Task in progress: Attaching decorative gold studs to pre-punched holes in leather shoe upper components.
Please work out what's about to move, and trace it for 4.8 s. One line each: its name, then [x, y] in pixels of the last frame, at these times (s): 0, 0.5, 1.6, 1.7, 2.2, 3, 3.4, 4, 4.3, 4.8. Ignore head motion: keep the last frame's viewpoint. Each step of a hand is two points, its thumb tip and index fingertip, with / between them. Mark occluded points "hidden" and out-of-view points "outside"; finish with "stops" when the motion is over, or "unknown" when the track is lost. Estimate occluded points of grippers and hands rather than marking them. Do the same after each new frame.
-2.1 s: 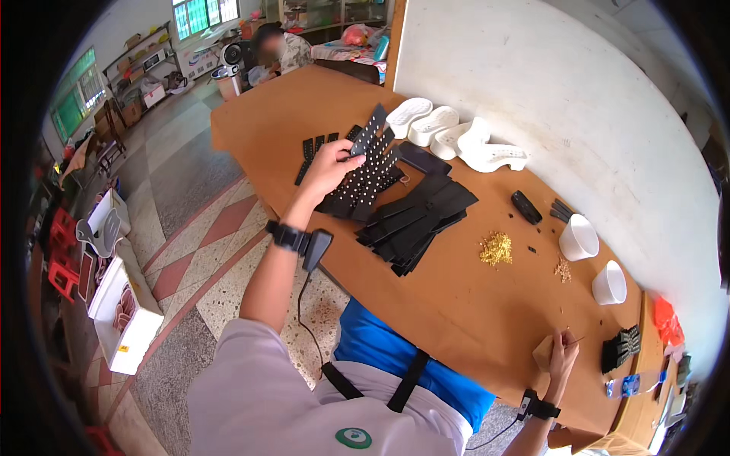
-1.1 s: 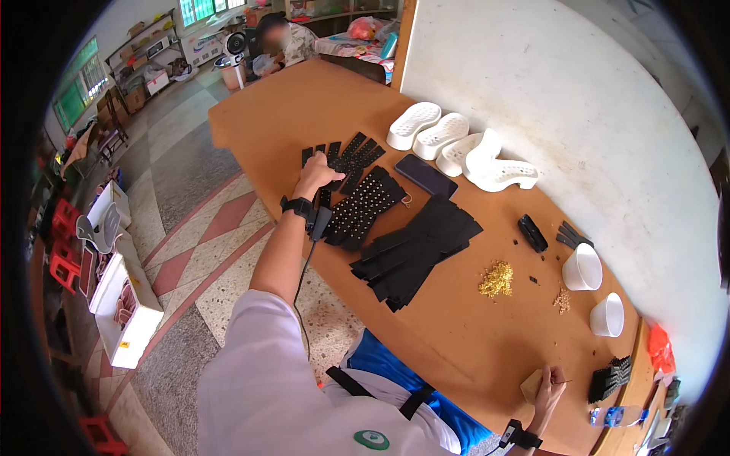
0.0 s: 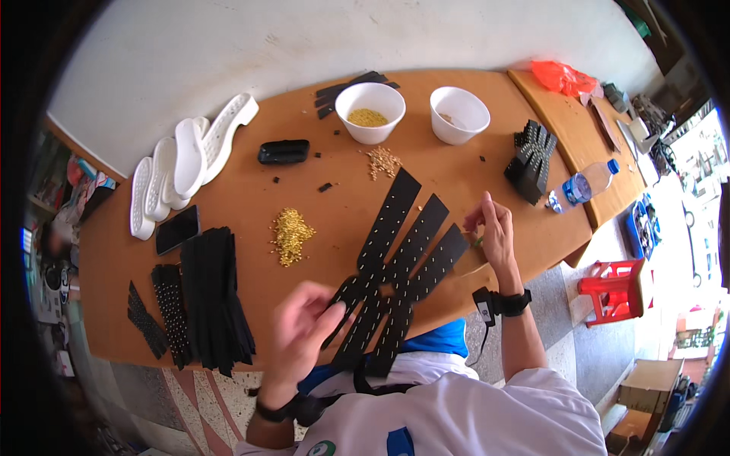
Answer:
black perforated leather shoe upper: [386, 290] [370, 275] [371, 278] stops
small wooden block: [476, 242] [451, 263] [452, 272] [450, 270] [436, 277] [431, 272] [434, 264] stops
green-handled awl: hidden [468, 251] [464, 259] [463, 256] [459, 258] [447, 240] [438, 257] [445, 261] [447, 262] [452, 261]
left hand: [340, 309]/[336, 300] [347, 297]/[344, 301] [347, 304]/[341, 305] [348, 305]/[342, 305] [351, 307]/[345, 307] stops
right hand: [481, 194]/[466, 222] [439, 256]/[450, 247] [436, 265]/[459, 263] [437, 260]/[458, 261] [428, 261]/[449, 272] [415, 254]/[419, 271] [422, 253]/[452, 256] [423, 258]/[446, 253] stops

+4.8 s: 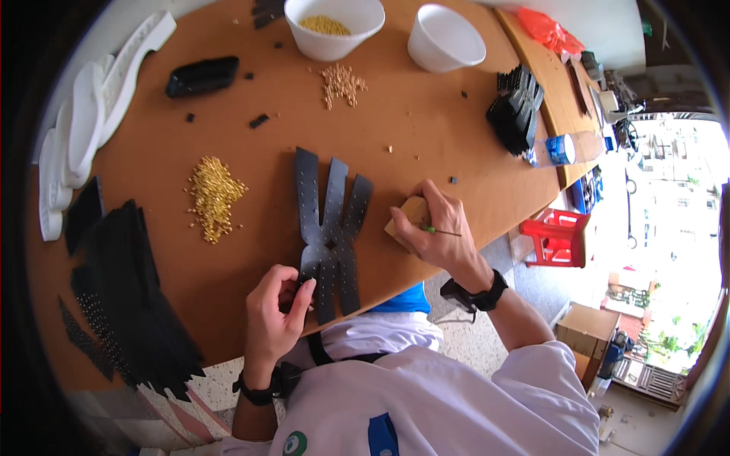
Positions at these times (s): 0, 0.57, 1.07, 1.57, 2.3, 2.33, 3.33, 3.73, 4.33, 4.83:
black perforated leather shoe upper: [330, 245] [327, 235] [338, 250] [341, 226] [339, 204] stops
small wooden block: [409, 221] [454, 134] [462, 134] stops
green-handled awl: [437, 230] [476, 124] stops
left hand: [308, 281]/[298, 282] [306, 272]/[291, 250] [308, 287]/[301, 265] [282, 252]/[270, 229] [421, 281]/[423, 271] [427, 276]/[430, 267] [268, 136]/[246, 109] [309, 68]/[290, 62] [312, 29]/[298, 39] [311, 74]/[296, 59]
right hand: [393, 215]/[417, 207] [444, 110]/[461, 121] [411, 210]/[421, 185] [355, 232]/[359, 212] [358, 108]/[365, 107] [358, 108]/[365, 106] [362, 109]/[371, 110] [365, 116]/[374, 115] [371, 120]/[378, 119] [375, 132]/[382, 127]

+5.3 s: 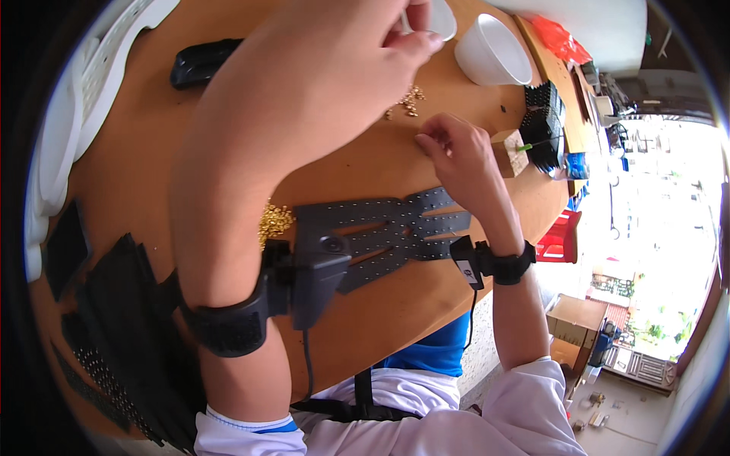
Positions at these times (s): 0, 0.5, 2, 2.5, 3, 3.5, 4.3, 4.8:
left hand: [466, 51]/[431, 53] [445, 34]/[415, 39] unknown
right hand: [422, 138]/[428, 135] [416, 137]/[423, 132] [348, 215]/[354, 208] [349, 209]/[351, 198] [395, 118]/[401, 120] [395, 129]/[403, 129] [374, 179]/[378, 174] [372, 179]/[375, 174]

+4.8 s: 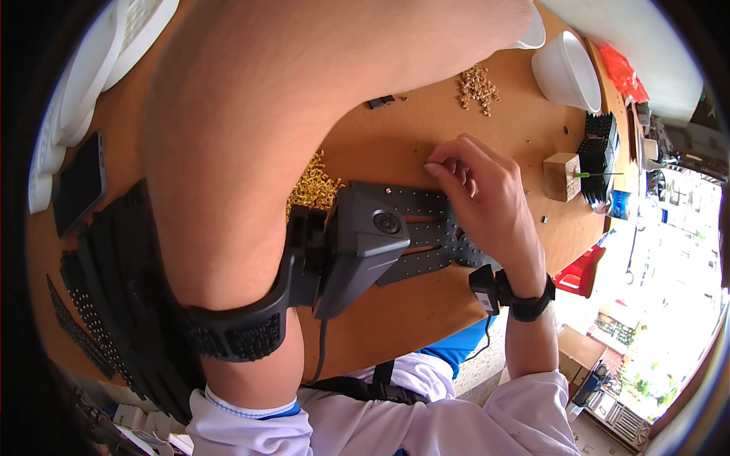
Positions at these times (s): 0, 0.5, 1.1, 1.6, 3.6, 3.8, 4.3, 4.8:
left hand: [423, 7]/outside [394, 20]/[373, 0] [411, 21]/outside [479, 5]/outside [473, 37]/[448, 43] [525, 24]/[496, 25] [521, 16]/[482, 9] [459, 44]/[426, 43]
right hand: [435, 168]/[440, 163] [417, 195]/[423, 188] [444, 173]/[445, 169] [473, 106]/[477, 111] [451, 170]/[455, 166] [501, 118]/[503, 124] [486, 116]/[490, 118] [414, 214]/[423, 208]

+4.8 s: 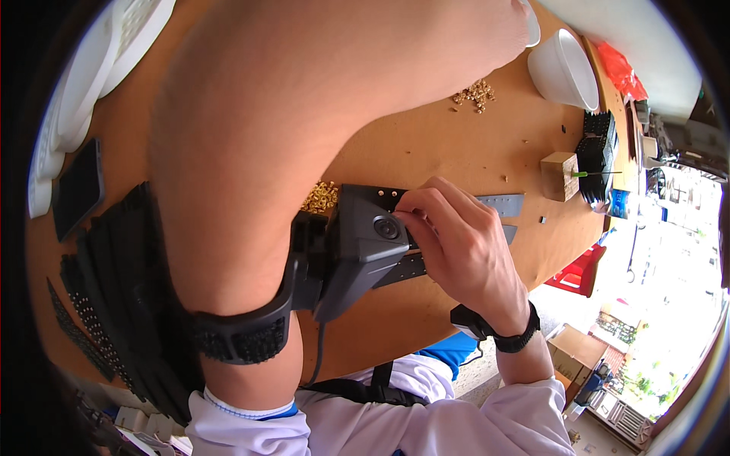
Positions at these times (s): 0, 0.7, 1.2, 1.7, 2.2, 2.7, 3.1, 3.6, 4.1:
left hand: [446, 45]/[412, 45] [422, 61]/[389, 62] [429, 58]/[397, 59] [531, 15]/[494, 13] [543, 18]/[504, 15] [553, 17]/[507, 12] [563, 7]/outside [474, 41]/[461, 23] [496, 7]/outside
right hand: [406, 218]/[415, 213] [398, 220]/[407, 215] [415, 210]/[421, 204] [469, 103]/[472, 107] [459, 106]/[463, 106] [460, 112]/[462, 107] [476, 111]/[477, 107] [412, 221]/[414, 214] [465, 183]/[472, 176]

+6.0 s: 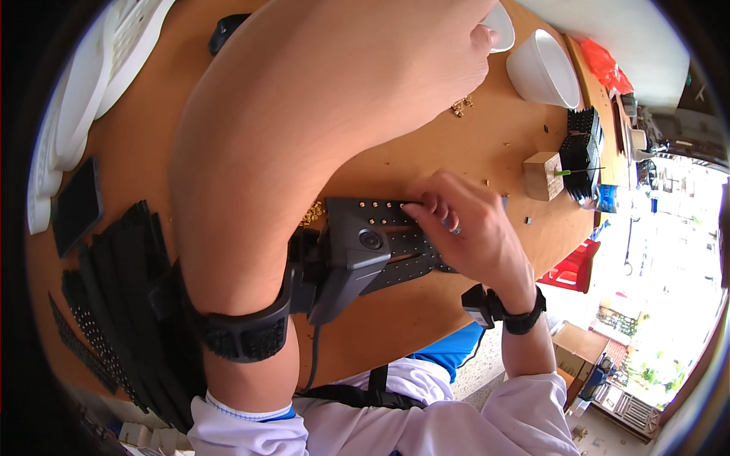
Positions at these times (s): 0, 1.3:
right hand: [417, 202]/[424, 194] [443, 124]/[448, 123]

